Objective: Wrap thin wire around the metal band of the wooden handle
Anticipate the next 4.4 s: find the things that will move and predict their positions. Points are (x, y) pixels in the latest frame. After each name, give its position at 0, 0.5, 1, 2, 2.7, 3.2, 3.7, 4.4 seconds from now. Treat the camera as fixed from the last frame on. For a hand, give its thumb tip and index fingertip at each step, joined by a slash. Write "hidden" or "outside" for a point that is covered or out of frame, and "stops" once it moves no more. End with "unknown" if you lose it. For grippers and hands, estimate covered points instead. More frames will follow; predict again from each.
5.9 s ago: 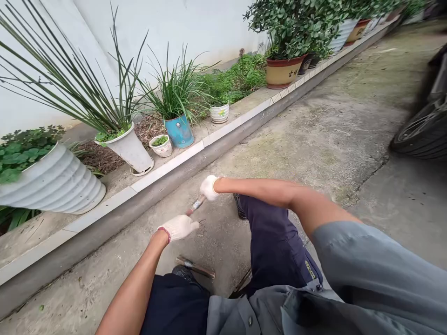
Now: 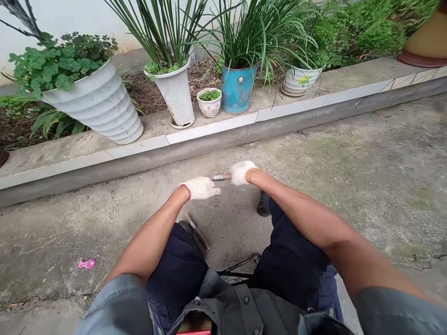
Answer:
wooden handle with metal band: hidden (212, 198) (213, 171) (214, 163) (212, 171) (209, 179) (219, 179) (218, 211)
wooden stick with wire coil: (198, 232) (195, 231) (195, 229) (196, 222) (199, 224) (198, 227) (198, 229) (197, 233)
thin metal wire: hidden hidden hidden (212, 173) hidden hidden hidden (215, 197)
left hand: (220, 191)/(207, 199) (207, 186)/(203, 182) (215, 188)/(206, 194) (215, 183)/(205, 190) (213, 186)/(202, 194) unknown

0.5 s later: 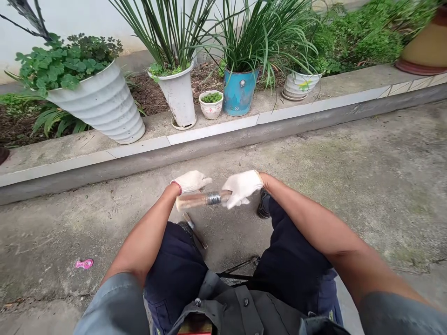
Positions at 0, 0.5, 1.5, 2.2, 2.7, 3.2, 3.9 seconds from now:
wooden handle with metal band: (213, 198) (213, 172) (215, 164) (213, 172) (210, 179) (220, 180) (219, 211)
wooden stick with wire coil: (196, 232) (195, 230) (197, 223) (199, 224) (199, 227) (198, 230) (197, 233)
thin metal wire: hidden hidden (213, 174) hidden hidden hidden (216, 198)
left hand: (207, 186)/(203, 183) (216, 189)/(206, 195) (216, 184)/(206, 190) (213, 187)/(203, 195) unknown
right hand: (228, 211)/(229, 206) (227, 182)/(230, 178) (226, 177)/(230, 173) unknown

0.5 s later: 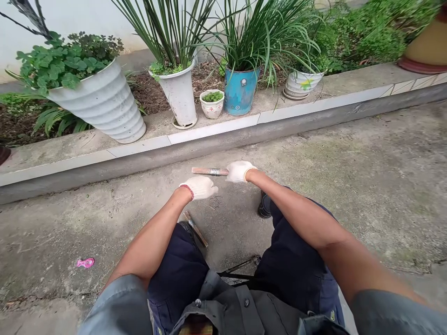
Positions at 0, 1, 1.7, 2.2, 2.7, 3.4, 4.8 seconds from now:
wooden handle with metal band: (214, 171) (216, 163) (214, 171) (212, 178) (221, 179) (220, 210) (217, 159)
thin metal wire: hidden (214, 173) hidden hidden hidden (217, 197) hidden

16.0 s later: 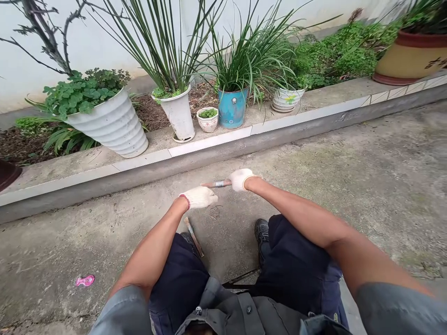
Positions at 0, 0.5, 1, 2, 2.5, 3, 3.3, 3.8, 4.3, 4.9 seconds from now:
wooden handle with metal band: (219, 183) (216, 206) (219, 181) (218, 177) (219, 213) (215, 175) (218, 181) (218, 183) (217, 184) (213, 177)
wooden stick with wire coil: (194, 236) (196, 238) (194, 238) (195, 236) (197, 237) (197, 237) (198, 236) (199, 233) (202, 232) (204, 233)
thin metal wire: hidden hidden hidden hidden (211, 202) (212, 184) hidden hidden hidden (213, 186)
left hand: (217, 198)/(207, 207) (206, 191)/(199, 200) (214, 198)/(205, 207) (214, 197)/(207, 206) (207, 192)/(200, 200) (214, 195)/(207, 204) (209, 193)/(204, 199) (216, 203)/(206, 211) (210, 197)/(204, 204) (216, 199)/(209, 208)
right hand: (231, 188)/(233, 185) (231, 216)/(230, 212) (232, 187)/(234, 183) (232, 184)/(234, 182) (237, 216)/(236, 211) (226, 185)/(231, 182) (226, 198)/(224, 195) unknown

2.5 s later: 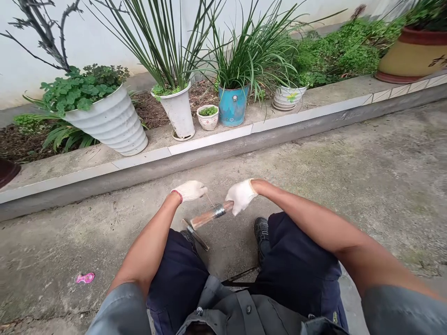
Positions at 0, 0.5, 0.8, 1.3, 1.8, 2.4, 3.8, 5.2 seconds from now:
wooden handle with metal band: (219, 211) (215, 174) (218, 180) (217, 181) (217, 183) (213, 176) (220, 194) (223, 188)
thin metal wire: (210, 201) (212, 183) hidden hidden hidden (213, 185) hidden hidden
left hand: (206, 190)/(200, 199) (214, 193)/(207, 202) (208, 192)/(203, 198) (215, 202)/(206, 210) (210, 196)/(204, 202) (216, 197)/(209, 206) (207, 193)/(201, 201) (219, 199)/(210, 206)
right hand: (237, 215)/(236, 210) (226, 184)/(231, 181) (226, 197)/(223, 194) unknown

